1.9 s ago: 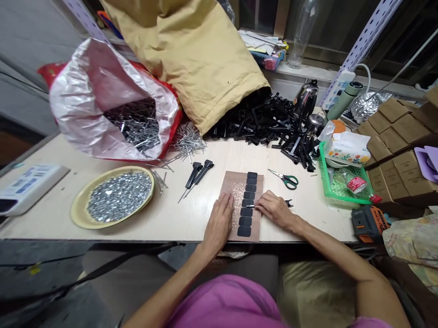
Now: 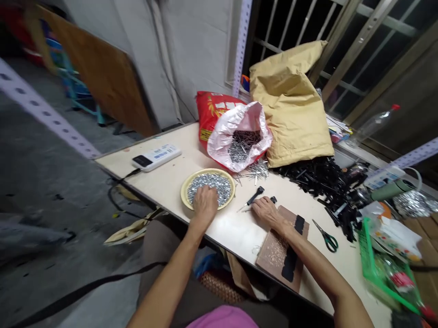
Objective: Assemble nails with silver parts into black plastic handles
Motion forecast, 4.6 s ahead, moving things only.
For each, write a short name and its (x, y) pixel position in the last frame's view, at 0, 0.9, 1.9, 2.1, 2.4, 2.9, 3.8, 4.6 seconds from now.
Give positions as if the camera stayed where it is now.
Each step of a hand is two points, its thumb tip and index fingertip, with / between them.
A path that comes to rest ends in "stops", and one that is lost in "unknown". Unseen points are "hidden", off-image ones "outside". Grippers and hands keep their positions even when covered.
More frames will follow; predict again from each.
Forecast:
black plastic handle with nail: (270, 201) (265, 215) (265, 232) (266, 233) (264, 233) (270, 241) (281, 246) (280, 244)
left hand: (213, 192)/(217, 197) (255, 205)/(252, 205) (267, 226)/(261, 224) (268, 227)/(262, 226) (265, 227)/(261, 227) (266, 232)/(258, 240) (264, 228)/(256, 236) (263, 229)/(255, 237)
right hand: (253, 206)/(252, 210) (258, 213)/(250, 203) (264, 232)/(263, 231) (265, 232)/(264, 233) (266, 233)/(262, 237) (266, 238)/(265, 243) (265, 235)/(264, 237) (264, 236)/(263, 235)

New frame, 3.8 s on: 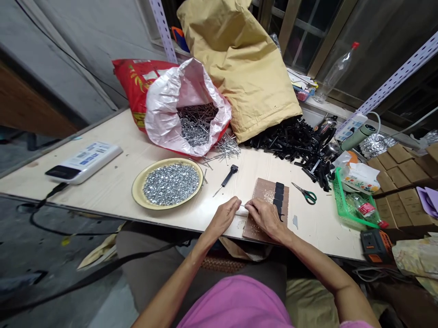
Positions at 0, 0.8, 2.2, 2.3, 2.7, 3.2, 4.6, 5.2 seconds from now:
black plastic handle with nail: (264, 211) (263, 210) (266, 212) (266, 212) (282, 213) (262, 212) (263, 213) (266, 213)
right hand: (245, 207)/(245, 208) (244, 208)/(244, 207) (251, 206)/(249, 209) (250, 207)/(249, 209) (252, 209)/(253, 212) (247, 207)/(250, 215) (247, 211)/(250, 218) (253, 210)/(251, 214)

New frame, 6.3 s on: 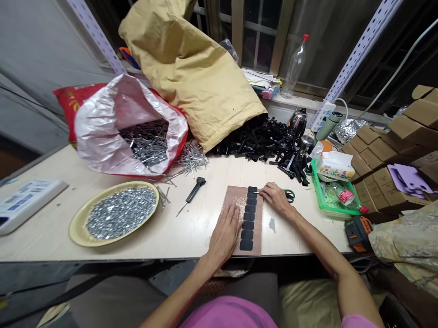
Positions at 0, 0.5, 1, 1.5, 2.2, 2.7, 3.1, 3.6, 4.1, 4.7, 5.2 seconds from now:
black plastic handle with nail: (270, 194) (279, 207) (278, 212) (278, 216) (240, 212) (216, 231) (214, 219) (218, 234) (217, 239) (214, 243) (214, 252)
green-handled scissors: (287, 195) (287, 195) (287, 195) (287, 195) (287, 195) (282, 191) (282, 197) (250, 213) (246, 218) (269, 205) (280, 200)
left hand: (240, 222)/(240, 207) (239, 223)/(240, 206) (238, 223)/(240, 206) (238, 221)/(240, 208) (241, 204)/(245, 201) (226, 203)/(231, 204) (226, 203)/(229, 205) (234, 204)/(235, 202) (237, 212)/(236, 212) (232, 212)/(231, 216) (228, 218)/(228, 222)
right hand: (259, 192)/(259, 194) (258, 208)/(257, 212) (257, 214)/(256, 219) (256, 213)/(253, 217) (251, 194)/(246, 196) (287, 195)/(280, 189) (292, 199)/(276, 192) (256, 218)/(248, 206) (247, 230)/(240, 215) (272, 210)/(266, 199) (270, 202)/(263, 196)

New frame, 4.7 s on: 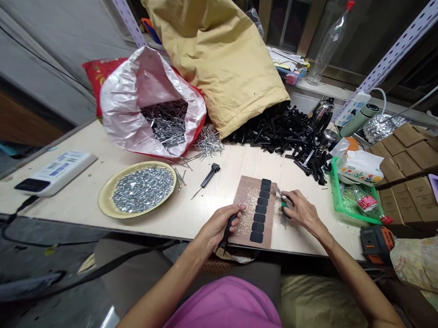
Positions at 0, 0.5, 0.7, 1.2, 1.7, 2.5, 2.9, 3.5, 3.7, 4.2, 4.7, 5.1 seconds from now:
black plastic handle with nail: (227, 233) (226, 242) (224, 242) (223, 236) (227, 229) (225, 232) (226, 230) (232, 225) (231, 228) (235, 225) (227, 241) (235, 228)
green-handled scissors: (284, 202) (296, 199) stops
left hand: (246, 206)/(245, 209) (242, 210)/(241, 214) (244, 210)/(243, 216) (243, 210)/(247, 212) (245, 209)/(249, 210) (245, 214)/(246, 215) (245, 214)/(249, 215) (248, 214)/(250, 215) (249, 214)/(250, 215) (247, 217)/(250, 215) (252, 215)/(249, 219) (254, 216)/(253, 219)
right hand: (286, 207)/(280, 195) (284, 199)/(277, 191) (257, 204)/(250, 202) (252, 202)/(249, 203) (248, 203)/(247, 203) (245, 209)/(242, 211) (247, 209)/(243, 211) (248, 209)/(247, 212) (250, 209)/(245, 211) (249, 208)/(248, 210) (250, 209)/(249, 212) (254, 210)/(249, 212)

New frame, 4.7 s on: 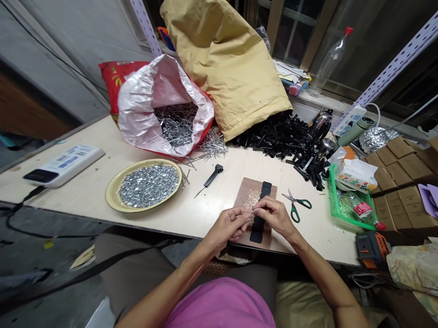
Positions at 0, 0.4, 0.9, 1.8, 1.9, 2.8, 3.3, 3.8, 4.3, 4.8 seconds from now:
black plastic handle with nail: (231, 237) (238, 226) (232, 238) (241, 221) (240, 221) (235, 232) (240, 221) (243, 221) (245, 222) (245, 224)
left hand: (255, 213)/(251, 218) (256, 214)/(255, 219) (258, 214)/(255, 220) (256, 214)/(257, 216) (258, 213)/(257, 216) (257, 212)/(258, 217) (256, 211)/(257, 214) (256, 216)/(260, 220) (256, 217)/(260, 221) (259, 219)/(262, 223)
right hand: (253, 208)/(251, 211) (256, 209)/(251, 212) (257, 209)/(251, 213) (257, 207)/(255, 210) (257, 207)/(254, 211) (258, 206)/(255, 210) (258, 206)/(255, 210) (258, 214)/(257, 219) (263, 211)/(264, 218) (260, 216)/(261, 222)

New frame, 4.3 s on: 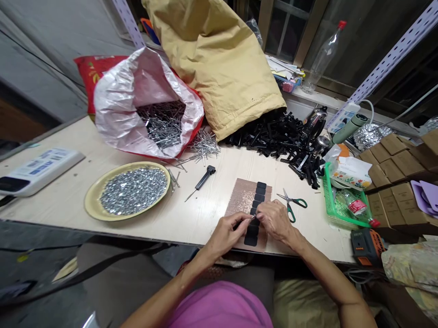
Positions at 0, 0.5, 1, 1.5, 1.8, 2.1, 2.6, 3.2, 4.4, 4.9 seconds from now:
black plastic handle with nail: (237, 226) (238, 228) (236, 223) (236, 224) (237, 228) (224, 234) (230, 234) (228, 229) (222, 239) (222, 246)
green-handled scissors: (292, 203) (292, 203) (292, 203) (292, 203) (292, 203) (292, 203) (292, 203) (293, 203) (256, 223) (258, 229)
left hand: (250, 220)/(253, 224) (252, 223)/(256, 226) (247, 214)/(251, 214) (249, 217)/(253, 218) (245, 217)/(252, 215) (244, 219)/(249, 221) (252, 210)/(251, 211) (243, 217)/(246, 217) (248, 211)/(246, 209) (251, 213)/(245, 219)
right hand: (256, 215)/(258, 221) (253, 220)/(255, 225) (258, 204)/(250, 208) (253, 214)/(249, 212) (253, 214)/(248, 214) (251, 212)/(250, 218) (269, 206)/(268, 205) (302, 209)/(293, 198) (253, 235)/(251, 216) (247, 239)/(249, 228)

